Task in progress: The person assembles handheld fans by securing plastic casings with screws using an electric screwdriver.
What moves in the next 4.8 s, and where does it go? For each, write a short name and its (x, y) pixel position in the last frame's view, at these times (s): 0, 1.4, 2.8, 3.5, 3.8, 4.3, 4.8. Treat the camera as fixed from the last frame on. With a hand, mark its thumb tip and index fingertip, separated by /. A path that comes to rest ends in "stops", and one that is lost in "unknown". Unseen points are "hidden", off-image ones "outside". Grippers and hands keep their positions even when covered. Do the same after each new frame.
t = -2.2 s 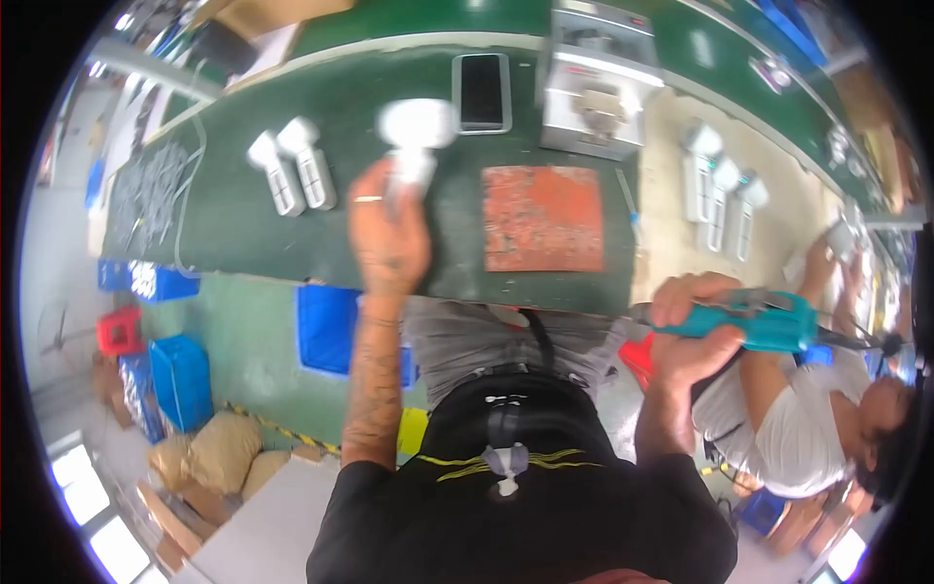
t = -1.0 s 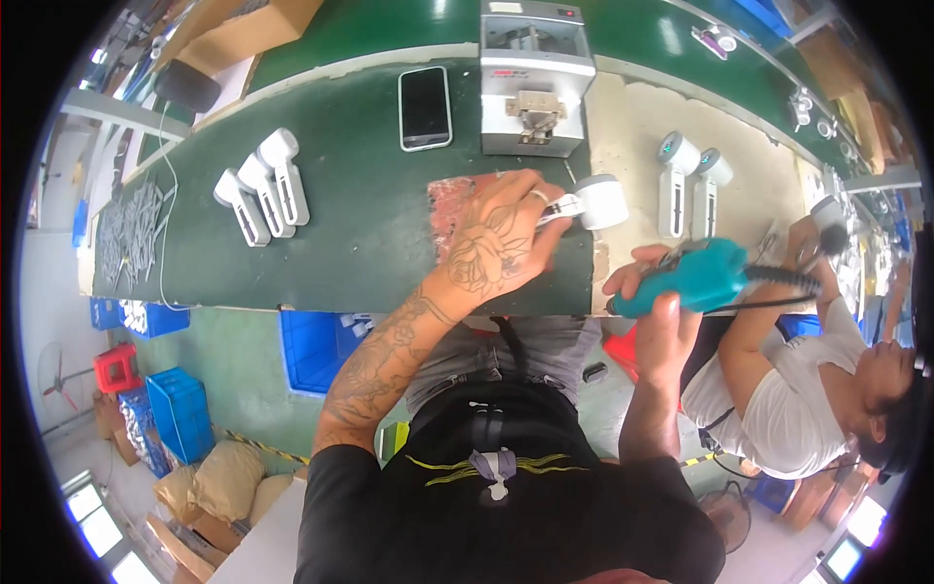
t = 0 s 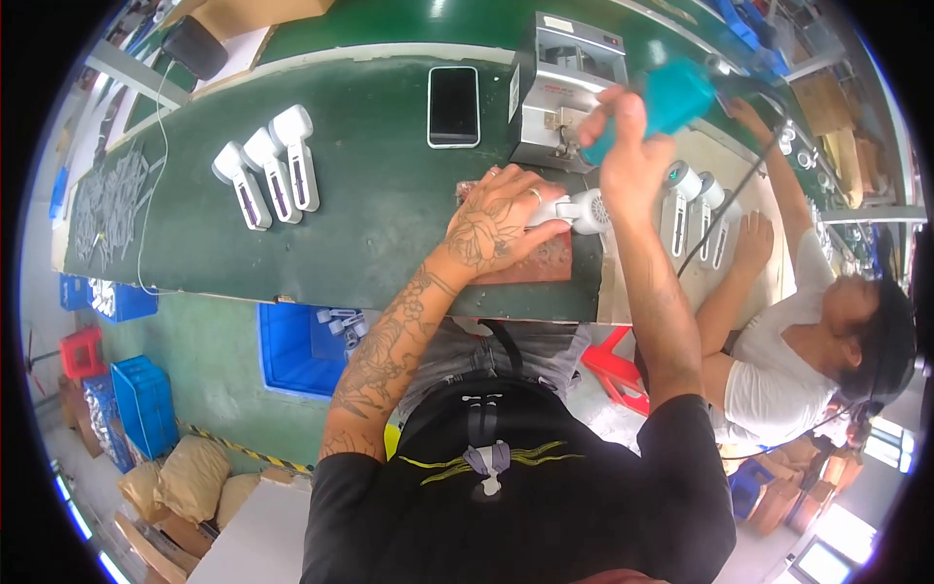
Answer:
teal electric screwdriver: (657, 105) (657, 97) (718, 266) (724, 348) (723, 340) (696, 138) (649, 89)
white handheld fan: (569, 213) (575, 216) (548, 227) (325, 142) stops
white handheld fan: (677, 206) (677, 206) (677, 206) (683, 201) (677, 208) (575, 212) (574, 213)
left hand: (566, 229)/(558, 194) (558, 217)/(567, 192) (529, 249)/(533, 227) (690, 221)/(662, 199) (662, 216)/(653, 195) (548, 214)/(551, 193) (560, 226)/(563, 193)
right hand: (626, 92)/(602, 101) (630, 82)/(602, 89) (722, 270)/(675, 231) (713, 365)/(681, 312) (712, 356)/(681, 306) (673, 124)/(642, 108) (618, 75)/(593, 85)

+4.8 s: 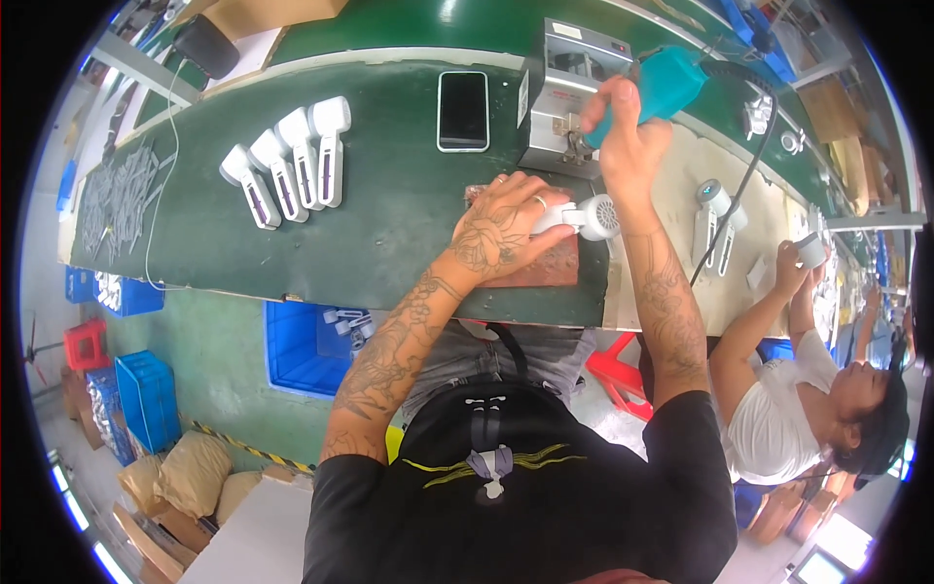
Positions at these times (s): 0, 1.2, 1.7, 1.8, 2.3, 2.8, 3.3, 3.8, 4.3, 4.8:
teal electric screwdriver: (651, 93) (673, 119) (664, 124) (684, 154) (665, 181) (720, 281) (696, 311) (689, 311) (688, 312) (693, 323)
white handheld fan: (576, 218) (575, 217) (576, 218) (576, 218) (571, 219) (577, 249) (348, 157) (362, 135) (354, 132) (356, 143)
left hand: (563, 230)/(566, 198) (561, 226)/(564, 197) (558, 226)/(559, 198) (563, 225)/(563, 198) (559, 227)/(560, 198) (540, 266)/(548, 238) (341, 181)/(327, 170) (364, 155)/(350, 131) (354, 154)/(343, 131) (485, 164)/(474, 127)
right hand: (620, 80)/(596, 90) (641, 101)/(616, 112) (628, 107)/(603, 118) (656, 141)/(621, 140) (631, 174)/(609, 175) (709, 288)/(665, 244) (692, 327)/(652, 280) (679, 331)/(644, 284) (675, 331)/(642, 285) (677, 341)/(643, 291)

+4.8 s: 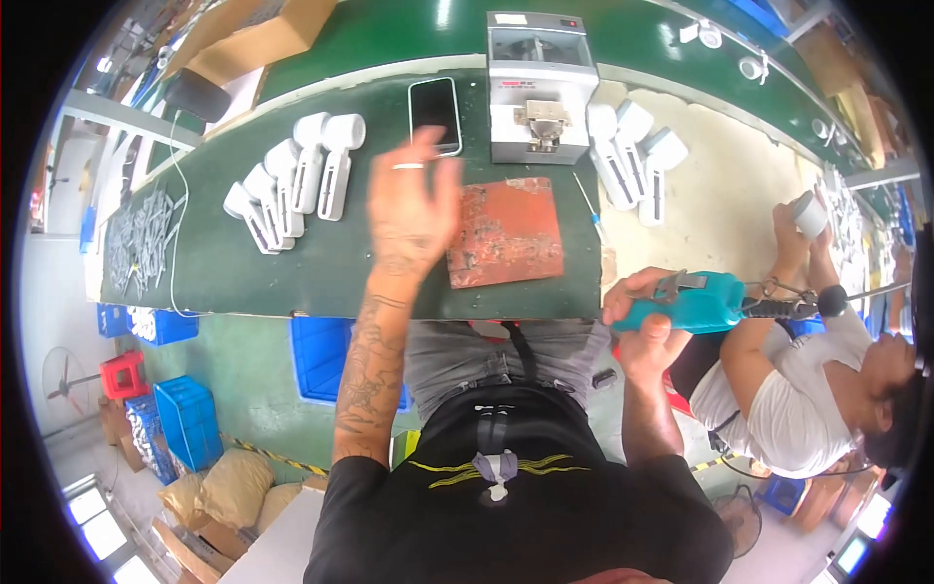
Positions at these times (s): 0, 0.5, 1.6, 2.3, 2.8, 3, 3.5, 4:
teal electric screwdriver: (683, 305) (698, 330) (615, 67) (619, 92) (619, 119) (610, 118) (611, 66) (646, 122)
white handheld fan: (609, 153) (617, 151) (562, 217) (552, 208) stops
left hand: (452, 167)/(435, 133) (637, 188)/(620, 156) (554, 231)/(546, 201) (552, 223)/(542, 186) (555, 226)/(544, 191) (552, 223)/(540, 189) (539, 213)/(542, 185) (545, 214)/(546, 187)
right hand: (660, 327)/(629, 276) (683, 358)/(657, 298) (576, 55)/(557, 62) (577, 83)/(560, 96) (580, 112)/(566, 128) (571, 118)/(563, 140) (570, 57)/(558, 65) (608, 111)/(587, 116)

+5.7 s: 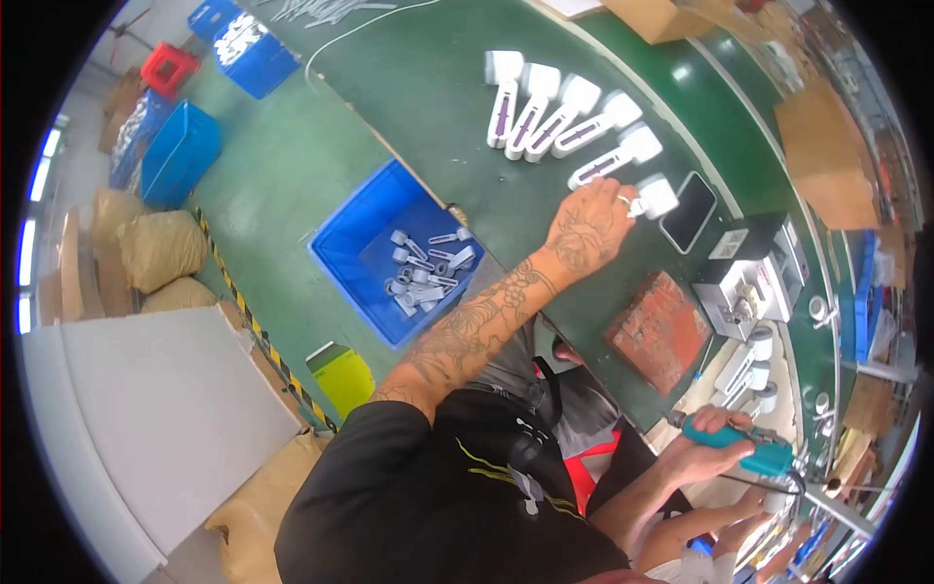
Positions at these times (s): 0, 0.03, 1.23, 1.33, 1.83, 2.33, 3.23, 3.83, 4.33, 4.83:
teal electric screwdriver: (743, 444) (741, 444) (729, 472) (726, 476) (720, 492) (759, 456) (797, 346) (784, 345) (807, 321) (788, 372)
white handheld fan: hidden hidden (759, 363) (756, 355) (756, 371) (703, 365) (702, 347) stops
left hand: (632, 223)/(632, 198) (632, 222)/(631, 198) (740, 368)/(747, 342) (744, 381)/(746, 356) (738, 380)/(742, 359) (685, 359)/(696, 345) (688, 353)/(701, 327) (688, 353)/(697, 325) (689, 343)/(702, 331) (689, 346)/(702, 328)
right hand: (752, 452)/(736, 414) (750, 451)/(734, 413) (721, 477)/(711, 431) (718, 482)/(707, 436) (713, 499)/(704, 453) (757, 462)/(746, 414) (794, 325)/(773, 312) (775, 325)/(753, 321) (804, 304)/(785, 292) (787, 353)/(767, 336)

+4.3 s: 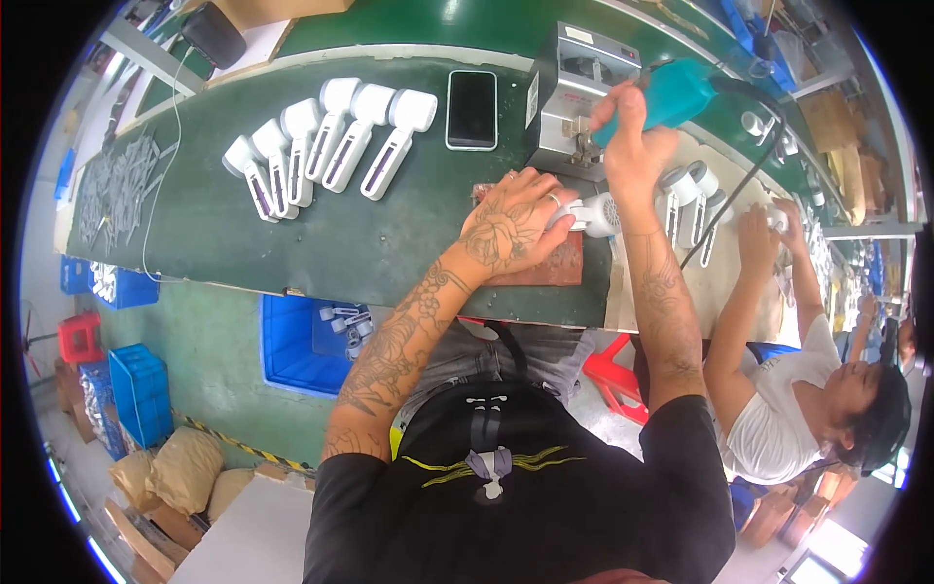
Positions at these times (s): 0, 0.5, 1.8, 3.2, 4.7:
teal electric screwdriver: (661, 99) (684, 168) (718, 280) (714, 335) (657, 99)
white handheld fan: (582, 216) (580, 213) (551, 214) (319, 132) (319, 132)
white handheld fan: (673, 206) (673, 206) (673, 206) (673, 206) (584, 215)
left hand: (565, 221)/(572, 198) (567, 223)/(570, 195) (527, 235)/(527, 208) (599, 182)/(568, 142) (572, 233)/(574, 200)
right hand: (636, 87)/(612, 93) (659, 152)/(630, 151) (731, 284)/(680, 248) (703, 350)/(666, 307) (630, 87)/(607, 96)

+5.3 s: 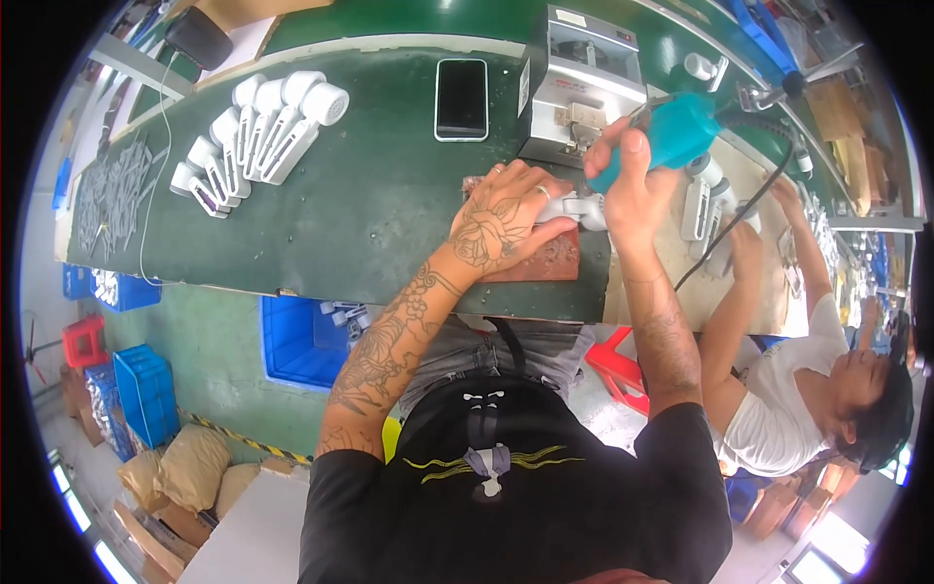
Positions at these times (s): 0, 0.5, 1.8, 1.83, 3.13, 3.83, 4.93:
teal electric screwdriver: (663, 137) (668, 125) (688, 123) (697, 135) (711, 321) (712, 353) (688, 191)
white handheld fan: (575, 210) (578, 208) (582, 206) (586, 207) (340, 148) (321, 145) (321, 145)
white handheld fan: (698, 197) (698, 197) (698, 197) (698, 197) (698, 197) (632, 156) (573, 229)
left hand: (570, 226)/(562, 192) (569, 221)/(562, 189) (556, 212)/(566, 188) (557, 213)/(566, 188) (332, 185)/(322, 161) (662, 196)/(644, 170) (559, 238)/(555, 207)
right hand: (632, 124)/(611, 131) (640, 107)/(613, 114) (660, 103)/(625, 108) (673, 116)/(635, 117) (712, 343)/(661, 294) (705, 379)/(665, 324) (682, 194)/(622, 153)

